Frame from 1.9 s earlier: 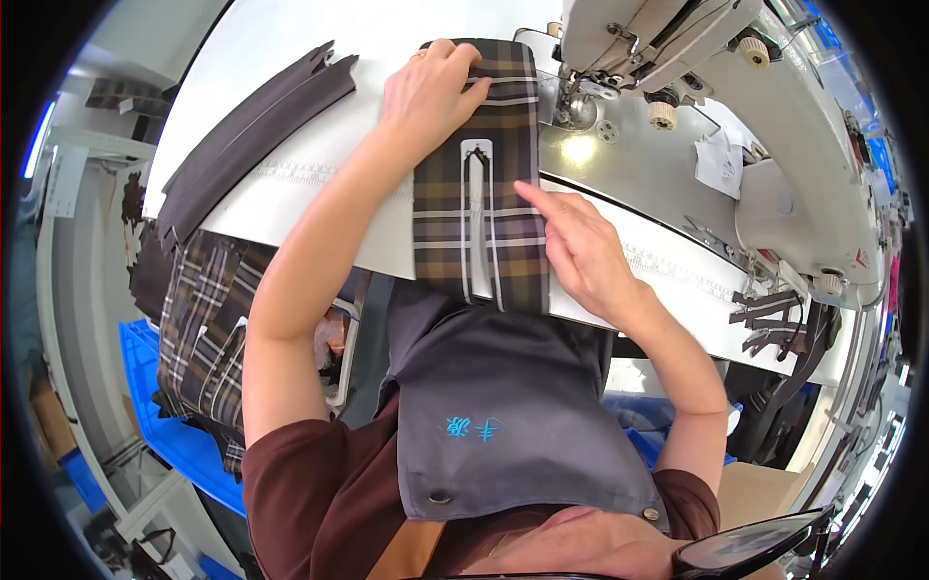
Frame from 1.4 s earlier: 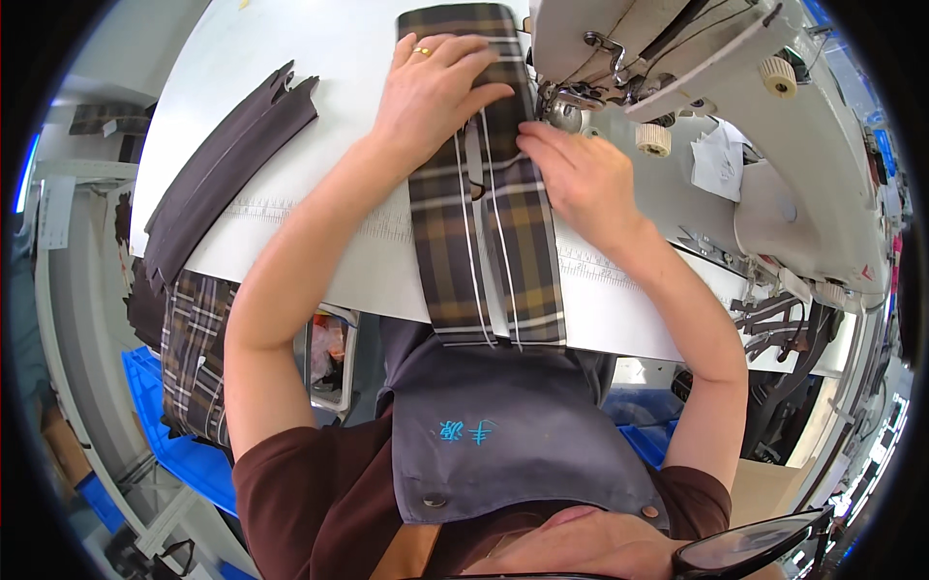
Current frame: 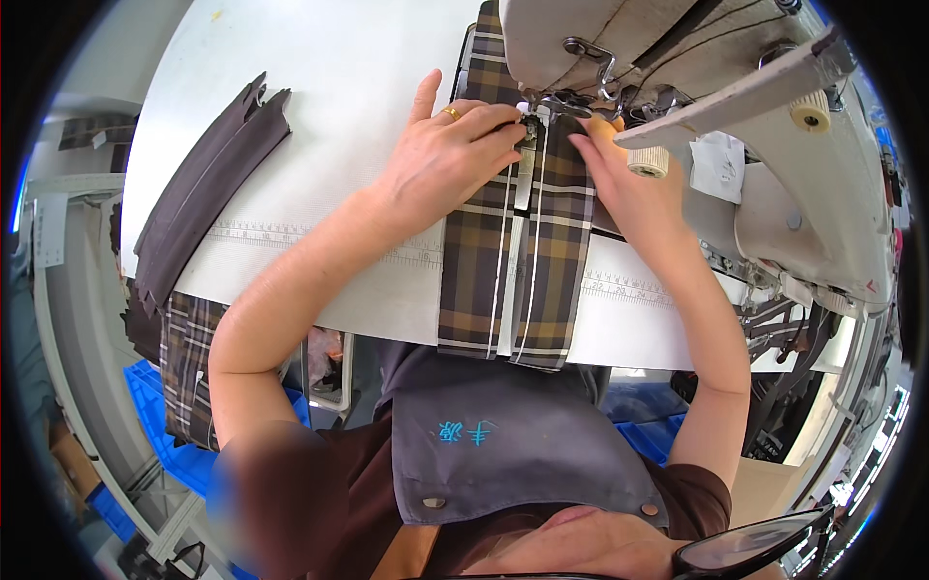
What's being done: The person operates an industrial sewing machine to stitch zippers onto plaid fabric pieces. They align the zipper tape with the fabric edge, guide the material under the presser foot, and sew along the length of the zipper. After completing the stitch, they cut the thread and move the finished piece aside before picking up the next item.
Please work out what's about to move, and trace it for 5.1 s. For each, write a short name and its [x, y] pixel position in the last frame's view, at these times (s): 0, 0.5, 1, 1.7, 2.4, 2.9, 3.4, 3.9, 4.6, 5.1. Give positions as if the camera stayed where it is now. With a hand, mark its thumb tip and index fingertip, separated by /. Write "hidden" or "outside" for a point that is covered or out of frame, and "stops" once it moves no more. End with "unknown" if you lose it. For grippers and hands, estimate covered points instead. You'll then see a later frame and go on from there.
plaid fabric panel with slot: [517, 217] [520, 227] [490, 210] [500, 217] [500, 217] [493, 233] [492, 231] [492, 229] [511, 195] [514, 196]
dark metal-toothed zipper: hidden hidden [766, 313] [610, 314] [549, 254] [537, 242] [525, 243] [525, 240] [536, 230] [538, 234]
dark brown fabric strip: [211, 181] [211, 181] [211, 181] [211, 181] [211, 181] [211, 181] [211, 181] [211, 181] [211, 181] [209, 202]
left hand: [513, 162]/[513, 131] [510, 184]/[522, 145] [481, 163]/[496, 134] [563, 387]/[566, 398] [514, 371]/[526, 368] [501, 171]/[514, 150] [493, 163]/[512, 147] [499, 166]/[515, 144] [447, 176]/[457, 155] [245, 138]/[231, 139]
right hand: [593, 148]/[585, 128] [606, 145]/[613, 141] [769, 328]/[773, 314] [651, 288]/[656, 263] [562, 188]/[556, 166] [563, 193]/[553, 177] [552, 189]/[542, 166] [558, 178]/[543, 153] [552, 180]/[548, 150] [555, 177]/[552, 147]

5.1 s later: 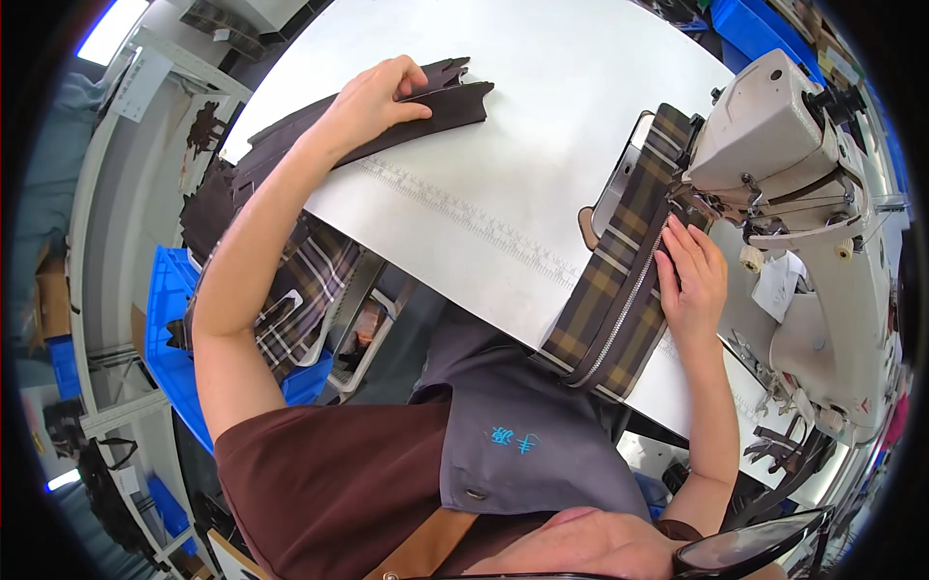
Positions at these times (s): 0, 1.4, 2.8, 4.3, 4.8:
plaid fabric panel with slot: [621, 258] [597, 277] [634, 311] [643, 301] [640, 303]
dark brown fabric strip: [363, 135] [514, 283] [583, 283] stops
left hand: [427, 100]/[411, 94] [512, 212]/[564, 202] [603, 211]/[652, 216] [614, 235]/[657, 220] [614, 235]/[655, 217]
right hand: [661, 254]/[669, 230] [648, 254]/[663, 233] [646, 258]/[660, 233] [842, 412]/[871, 402] [884, 425]/[886, 417]

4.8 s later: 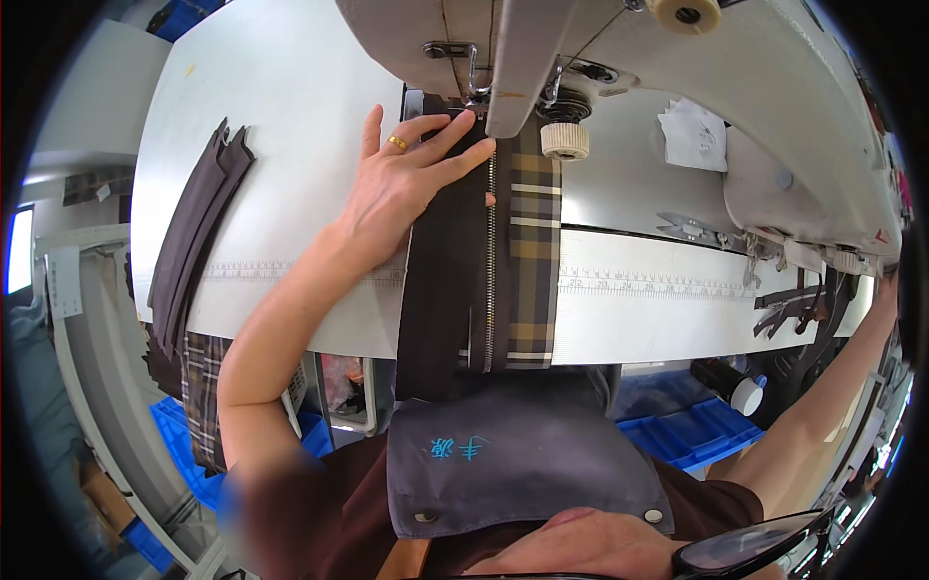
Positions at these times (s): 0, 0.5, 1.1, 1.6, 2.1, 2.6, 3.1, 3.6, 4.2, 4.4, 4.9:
plaid fabric panel with slot: [533, 239] [538, 236] [538, 237] [541, 238] [540, 237] [540, 239] [536, 235] [543, 240] [534, 262] [534, 262] [534, 252]
dark metal-toothed zipper: [491, 244] [495, 240] [499, 243] [498, 244] [500, 244] [500, 243] [499, 250] [515, 259] [503, 272] [499, 273] [493, 262]
dark brown fabric strip: [441, 254] [448, 253] [453, 259] [455, 258] [456, 257] [454, 256] [456, 254] [457, 259] [454, 272] [458, 274] [457, 263]
left hand: [457, 189]/[487, 144] [453, 192]/[482, 145] [462, 188]/[491, 144] [460, 190]/[490, 145] [459, 190]/[492, 147] [452, 187]/[489, 148] [441, 345]/[459, 313] [439, 345]/[467, 326] [431, 348]/[462, 326] stops

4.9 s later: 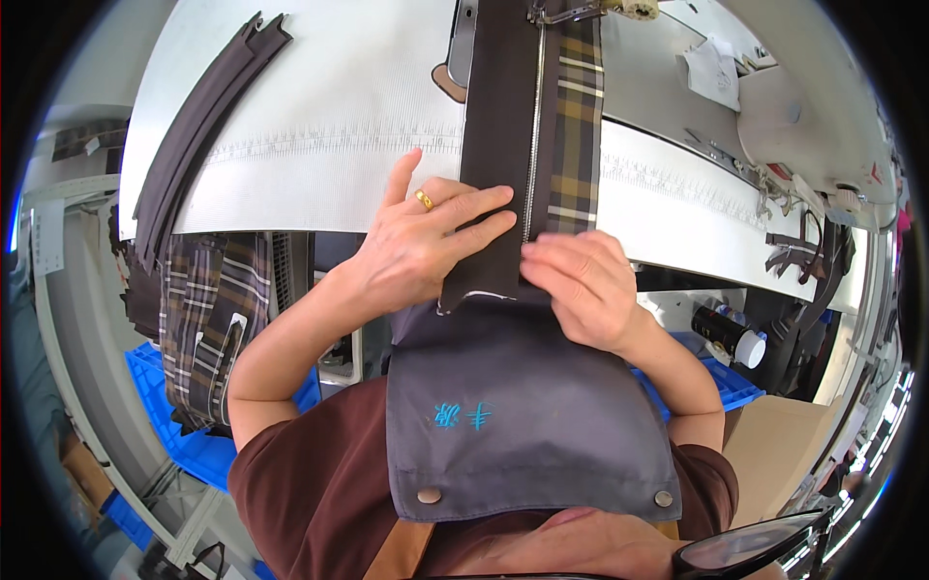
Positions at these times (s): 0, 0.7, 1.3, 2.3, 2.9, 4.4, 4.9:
plaid fabric panel with slot: [576, 142] [579, 129] [577, 95] [533, 132] [534, 96] [527, 109] [528, 76]
dark metal-toothed zipper: [534, 149] [537, 133] [537, 91] [541, 46] [542, 34] stops
dark brown fabric strip: [496, 148] [496, 140] [496, 121] [503, 22] outside outside outside
left hand: [457, 243]/[504, 217] [508, 94]/[522, 58] [508, 111]/[528, 56] [516, 85]/[532, 46] [515, 54]/[529, 42] [520, 40]/[520, 29] [520, 34]/[524, 28]
right hand: [537, 277]/[526, 254] [544, 269]/[520, 244] [533, 256]/[523, 206] [554, 99]/[538, 64] [588, 78]/[587, 60] [541, 44]/[550, 37] [539, 137]/[532, 111]

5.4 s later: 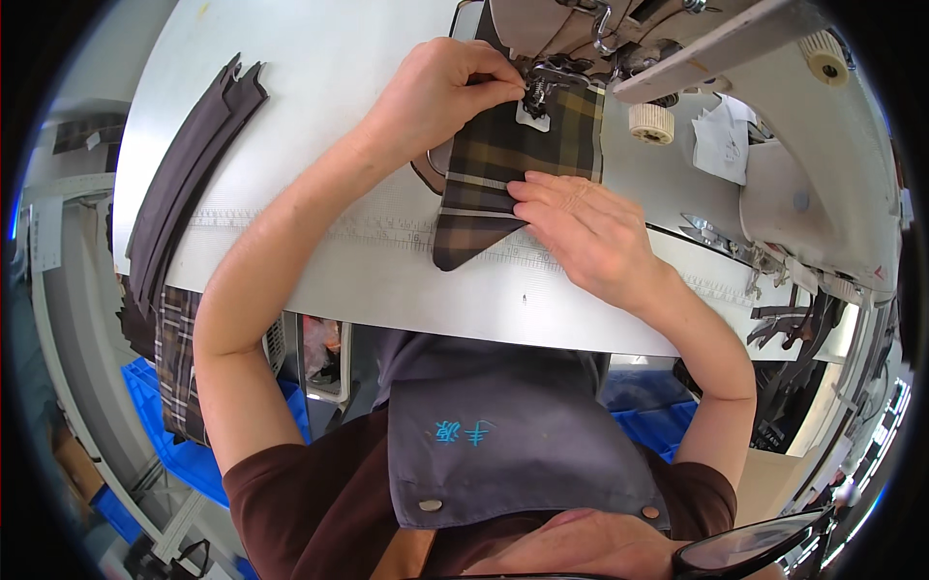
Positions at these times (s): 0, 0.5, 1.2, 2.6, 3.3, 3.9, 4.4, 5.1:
plaid fabric panel with slot: [520, 152] [520, 152] [513, 157] [524, 147] [519, 144] [518, 144] [520, 130] [487, 61]
dark metal-toothed zipper: [534, 99] [535, 101] [538, 86] hidden hidden hidden hidden outside
dark brown fabric strip: [486, 32] [486, 46] [486, 41] [493, 38] [484, 36] [481, 38] [485, 54] [355, 15]
left hand: [514, 92]/[512, 84] [490, 118]/[511, 107] [488, 102]/[516, 94] [488, 95]/[517, 91] [478, 97]/[512, 85] [477, 94]/[506, 90] outside outside
right hand: [537, 226]/[529, 207] [531, 221]/[524, 196] [569, 137]/[537, 102] unknown

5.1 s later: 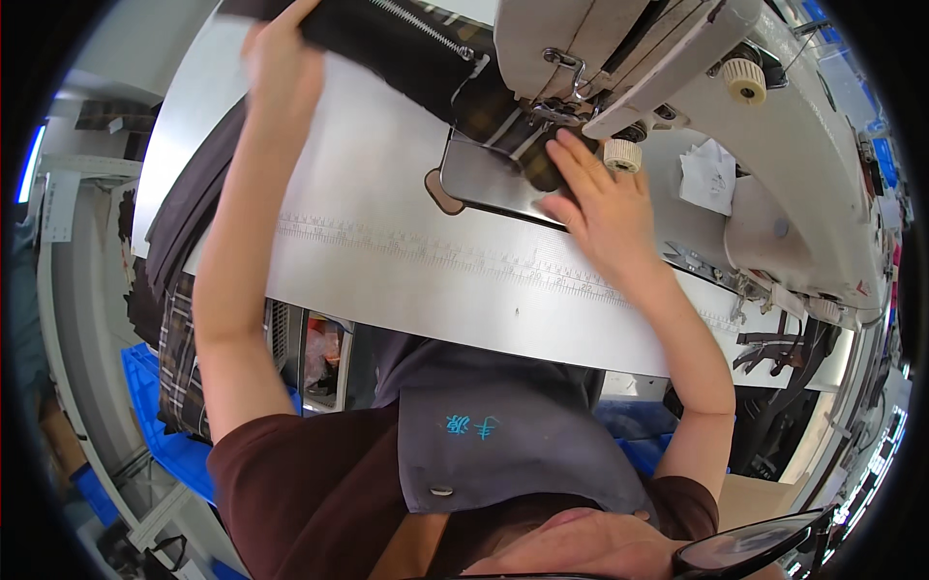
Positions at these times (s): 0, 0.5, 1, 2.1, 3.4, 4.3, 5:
plaid fabric panel with slot: [493, 99] [411, 196] [470, 208] [467, 223] [484, 231] [482, 203] [475, 240]
dark metal-toothed zipper: [417, 25] [427, 232] [502, 252] [502, 261] [520, 259] [513, 253] [514, 252]
dark brown fabric strip: [380, 46] [454, 249] [533, 252] [533, 262] [550, 259] stops
left hand: outside [401, 403]/[427, 361] [512, 374]/[537, 304] [476, 135]/[512, 121] [499, 164]/[513, 147] [483, 246]/[500, 223] [499, 170]/[516, 151]
right hand: [543, 202]/[561, 154] [584, 121]/[591, 116] [549, 201]/[553, 155] [531, 205]/[519, 185] [553, 193]/[546, 177] [531, 206]/[526, 172] [528, 208]/[528, 170]

